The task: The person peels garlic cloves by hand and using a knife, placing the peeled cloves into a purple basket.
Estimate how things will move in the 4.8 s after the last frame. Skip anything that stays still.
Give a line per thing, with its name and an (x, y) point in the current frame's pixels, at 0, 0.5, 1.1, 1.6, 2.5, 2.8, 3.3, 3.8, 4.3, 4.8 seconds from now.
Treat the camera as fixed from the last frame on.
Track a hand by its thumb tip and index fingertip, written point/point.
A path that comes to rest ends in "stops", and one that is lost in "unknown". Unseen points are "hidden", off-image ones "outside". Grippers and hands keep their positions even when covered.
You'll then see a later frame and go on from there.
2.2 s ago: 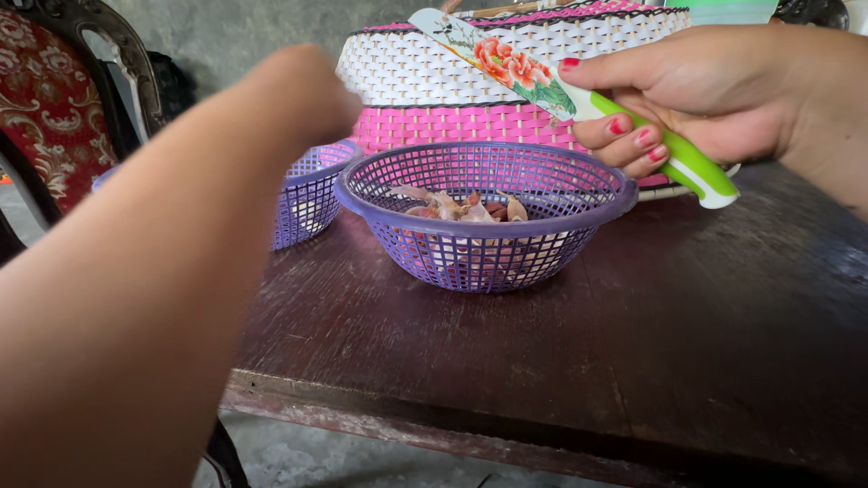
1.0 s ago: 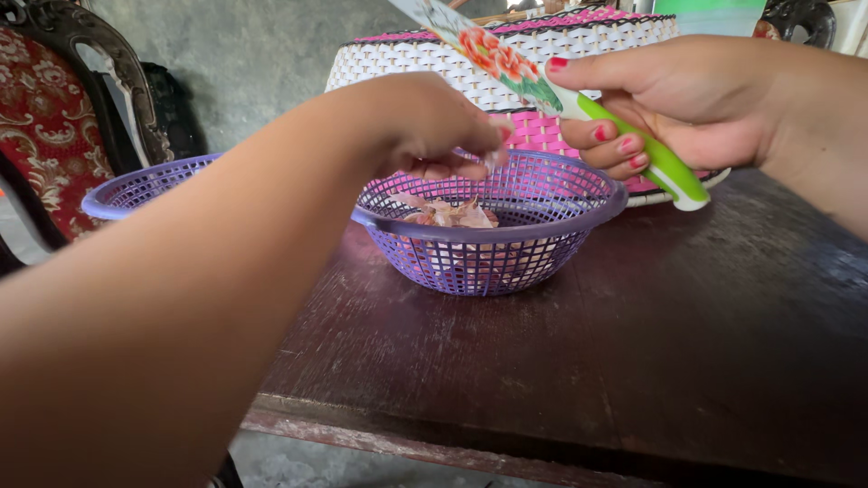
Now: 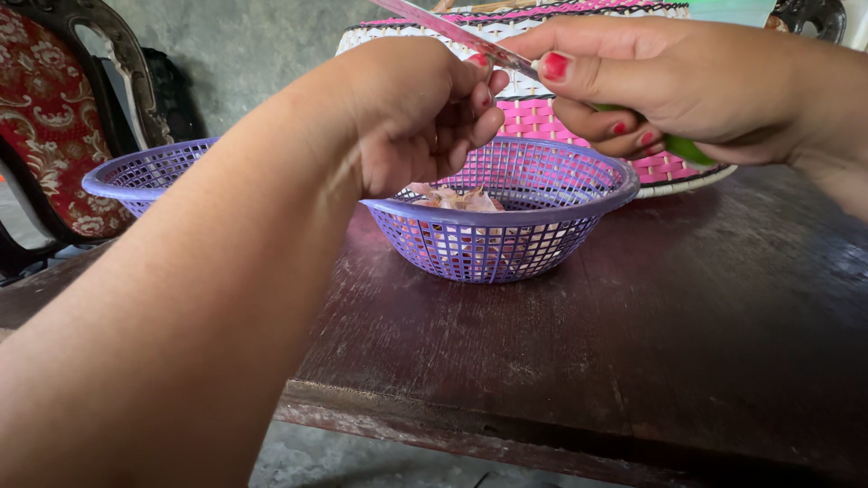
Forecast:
floral knife with green handle: (529, 69) (515, 68) (540, 73) (547, 77) (553, 78) (551, 93) (545, 89) (561, 128) (548, 150) (589, 149)
purple basket of unpeeled garlic and shallots: (494, 217) (494, 217) (494, 217) (494, 217) (494, 217) (494, 217) (494, 217) (470, 234) (453, 274) (459, 245)
garlic clove: (491, 70) (494, 73) (498, 76) (497, 77) (491, 85) (486, 94) (492, 104) (455, 157) (373, 151) (213, 101)
left hand: (486, 77)/(496, 87) (498, 87)/(499, 91) (493, 86)/(505, 95) (516, 78)/(514, 119) (500, 92)/(505, 114) (493, 110)/(479, 142) (490, 97)/(493, 131) (456, 178)/(432, 200) (368, 171)/(363, 169) (225, 106)/(219, 122)
right hand: (555, 68)/(493, 53) (549, 80)/(497, 74) (563, 68)/(513, 82) (537, 48)/(562, 91) (550, 43)/(596, 88) (552, 56)/(602, 96) (547, 53)/(606, 93) (554, 100)/(609, 137) (545, 182)/(546, 185) (596, 198)/(569, 187)

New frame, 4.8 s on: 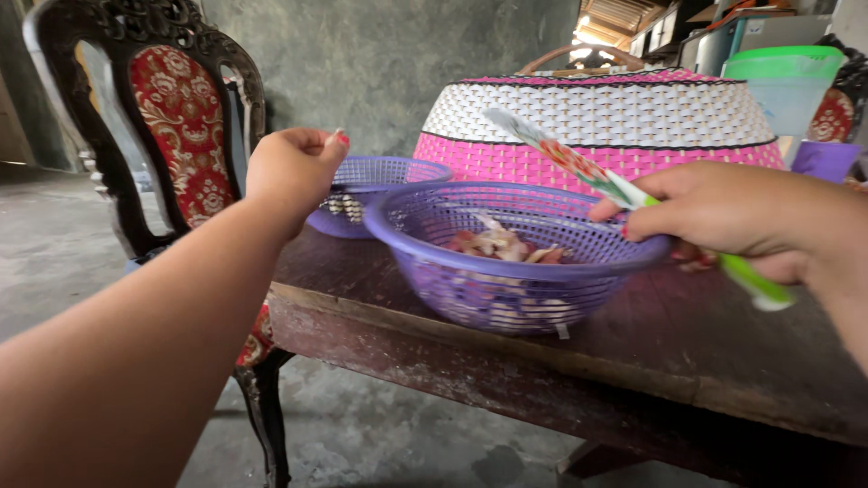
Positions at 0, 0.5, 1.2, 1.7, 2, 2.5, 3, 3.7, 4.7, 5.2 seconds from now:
floral knife with green handle: (624, 192) (601, 190) (575, 185) (653, 228) (629, 247) (578, 200) (536, 185) (508, 172) (472, 150) (477, 146)
purple basket of unpeeled garlic and shallots: (510, 258) (469, 256) (463, 257) (537, 332) (525, 337) (477, 276) (459, 255) (449, 247) (578, 269) (578, 269)
garlic clove: (336, 134) (323, 123) (346, 143) (452, 197) (453, 236) (404, 185) (400, 160) (402, 206) (406, 127) (389, 127)
left hand: (346, 138)/(336, 149) (336, 137)/(348, 156) (357, 151)/(364, 174) (468, 218)/(448, 217) (467, 252)/(451, 234) (411, 211)/(397, 195) (408, 179)/(387, 176) (408, 218)/(380, 215) (411, 134)/(413, 148) (400, 143)/(389, 155)
right hand: (627, 232)/(605, 223) (587, 232)/(562, 219) (542, 209)/(536, 233) (630, 254)/(606, 255) (619, 278)/(602, 273) (558, 230)/(585, 261) (514, 209)/(532, 232) (495, 199)/(506, 209) (466, 133)/(480, 170) (478, 131)/(460, 151)

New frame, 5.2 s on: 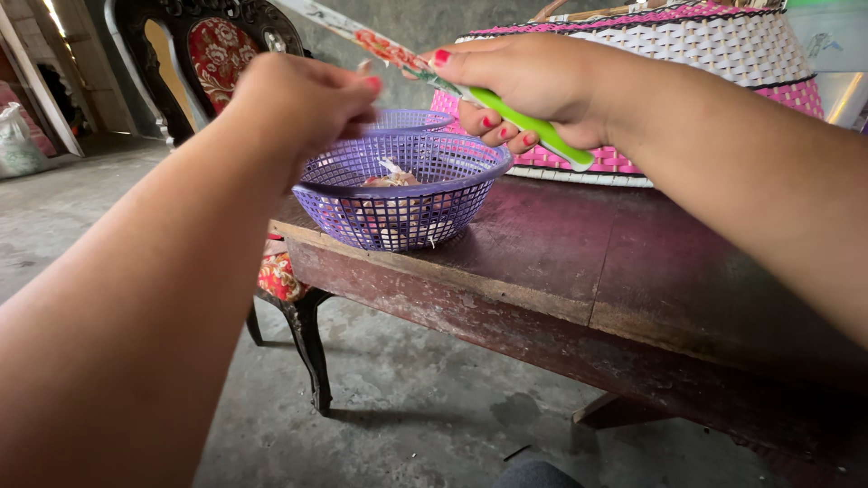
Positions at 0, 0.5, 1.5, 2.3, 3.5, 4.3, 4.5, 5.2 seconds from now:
floral knife with green handle: (445, 83) (533, 44) (526, 105) (527, 47) (520, 97) (540, 95) (549, 107) (569, 119)
purple basket of unpeeled garlic and shallots: (399, 191) (399, 191) (399, 191) (399, 191) (399, 191) (399, 191) (499, 186) (526, 138)
purple basket of peeled garlic: (400, 123) (400, 123) (311, 173) (295, 167) stops
garlic clove: (365, 70) (401, 59) (303, 75) (431, 56) (480, 94) (497, 105) (504, 110) (523, 122)
left hand: (376, 86)/(369, 100) (410, 75)/(406, 103) (321, 91)/(303, 101) (440, 74)/(443, 81) (483, 100)/(481, 108) (493, 108)/(490, 115) (502, 126)/(496, 139) (526, 133)/(525, 137)
right hand: (440, 65)/(430, 90) (503, 22)/(510, 59) (517, 87)/(545, 140) (517, 19)/(516, 51) (519, 84)/(528, 102) (535, 66)/(532, 102) (540, 78)/(549, 117) (558, 101)/(563, 132)

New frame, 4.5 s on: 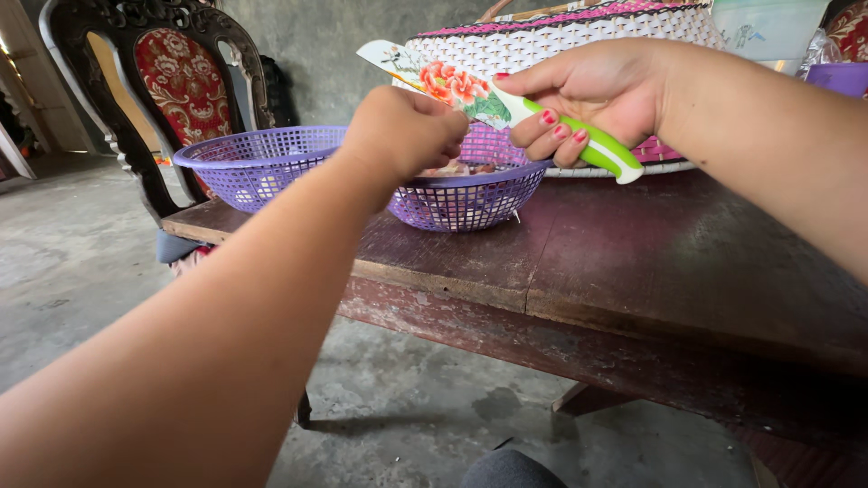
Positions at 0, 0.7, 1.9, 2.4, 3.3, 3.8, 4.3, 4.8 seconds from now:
floral knife with green handle: (506, 108) (525, 120) (532, 99) (520, 97) (507, 100) (494, 93) (492, 90) (502, 90)
purple basket of unpeeled garlic and shallots: (464, 184) (488, 138) (492, 155) (490, 160) (488, 176) stops
garlic clove: (464, 112) (483, 123) (473, 110) (470, 106) (474, 102) (473, 92) stops
left hand: (463, 127)/(458, 140) (486, 133)/(486, 137) (475, 103)/(474, 113) (476, 114)/(478, 114) (474, 109)/(476, 111) (475, 102)/(470, 103) (476, 99)/(473, 100) (475, 95)/(476, 98)
right hand: (496, 81)/(506, 118) (514, 103)/(519, 132) (525, 85)/(531, 99) (511, 74)/(515, 104) (506, 87)/(512, 101) (491, 80)/(485, 98) (494, 84)/(491, 98) (497, 75)/(508, 90)

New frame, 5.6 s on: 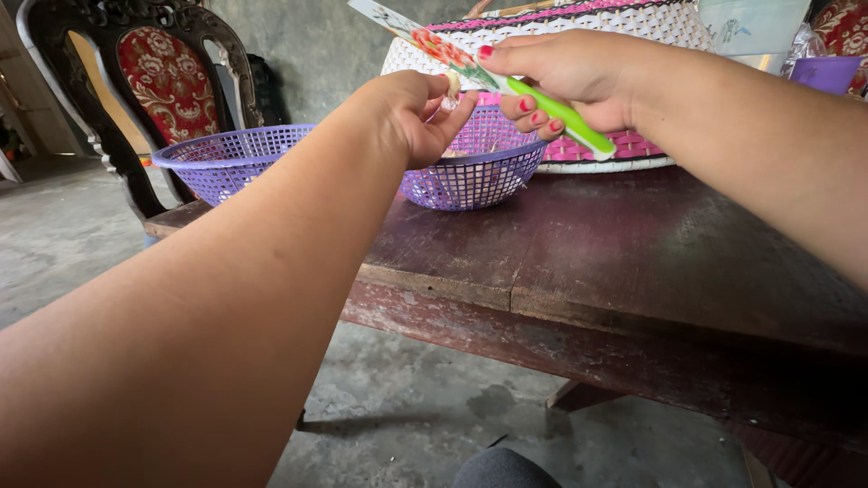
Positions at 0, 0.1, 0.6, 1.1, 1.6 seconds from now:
floral knife with green handle: (491, 80) (485, 81) (464, 64) (483, 73) (459, 72)
garlic clove: (452, 84) (451, 83) (455, 67) (443, 77) (415, 74)
left hand: (446, 74)/(454, 86) (445, 74)/(452, 84) (441, 64)/(450, 72) (431, 73)/(441, 77) (402, 78)/(416, 82)
right hand: (484, 59)/(492, 78) (478, 60)/(489, 88) (470, 57)/(495, 89) (471, 49)/(477, 81) (450, 41)/(443, 86)

